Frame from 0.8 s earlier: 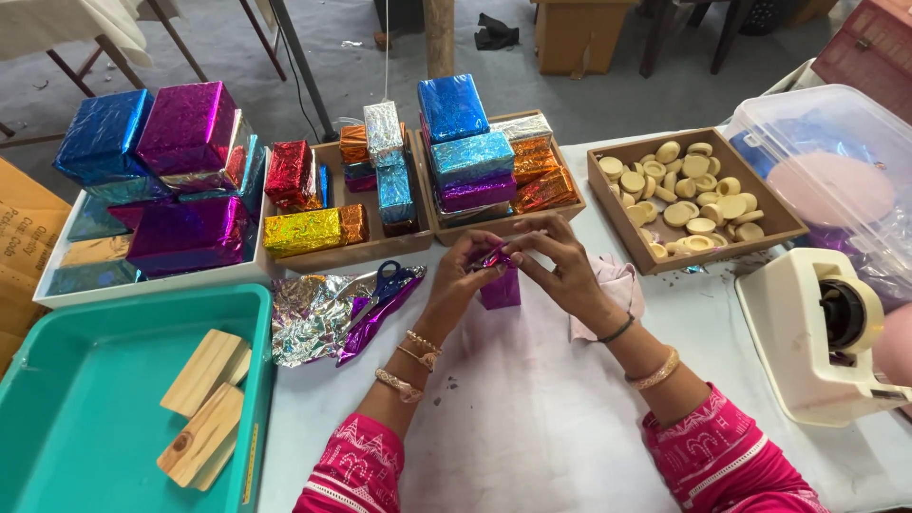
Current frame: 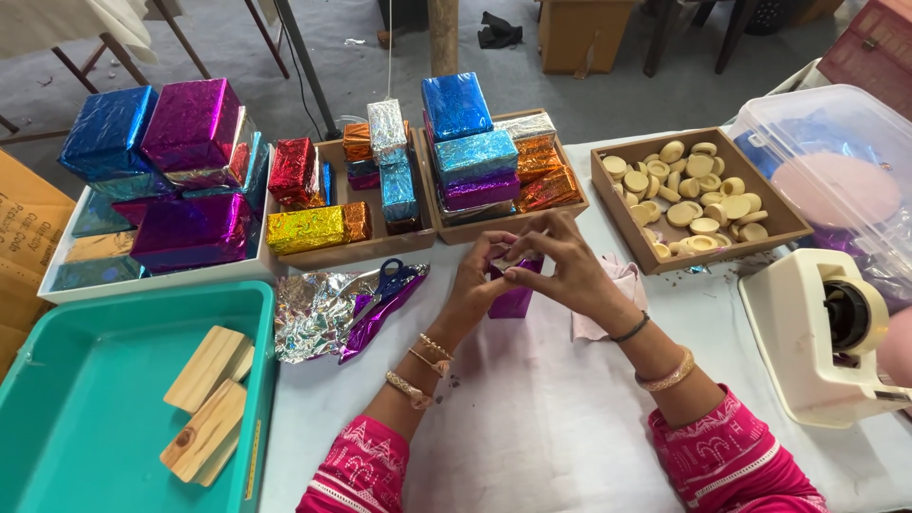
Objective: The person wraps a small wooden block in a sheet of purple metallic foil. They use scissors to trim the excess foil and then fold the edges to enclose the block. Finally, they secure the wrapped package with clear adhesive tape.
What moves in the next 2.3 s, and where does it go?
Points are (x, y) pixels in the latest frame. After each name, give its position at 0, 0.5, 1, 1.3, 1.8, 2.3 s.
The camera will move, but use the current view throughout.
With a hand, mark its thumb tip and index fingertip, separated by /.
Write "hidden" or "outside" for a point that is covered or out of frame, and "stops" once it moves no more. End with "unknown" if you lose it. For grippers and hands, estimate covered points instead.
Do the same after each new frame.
left hand: (525, 276)/(517, 243) (513, 266)/(515, 246) (507, 261)/(513, 247) (498, 254)/(505, 244) (483, 242)/(490, 228) (488, 247)/(485, 230)
right hand: (510, 270)/(517, 253) (524, 269)/(529, 237) (516, 268)/(521, 244) (510, 270)/(512, 252) (509, 274)/(506, 262) (513, 279)/(502, 267)

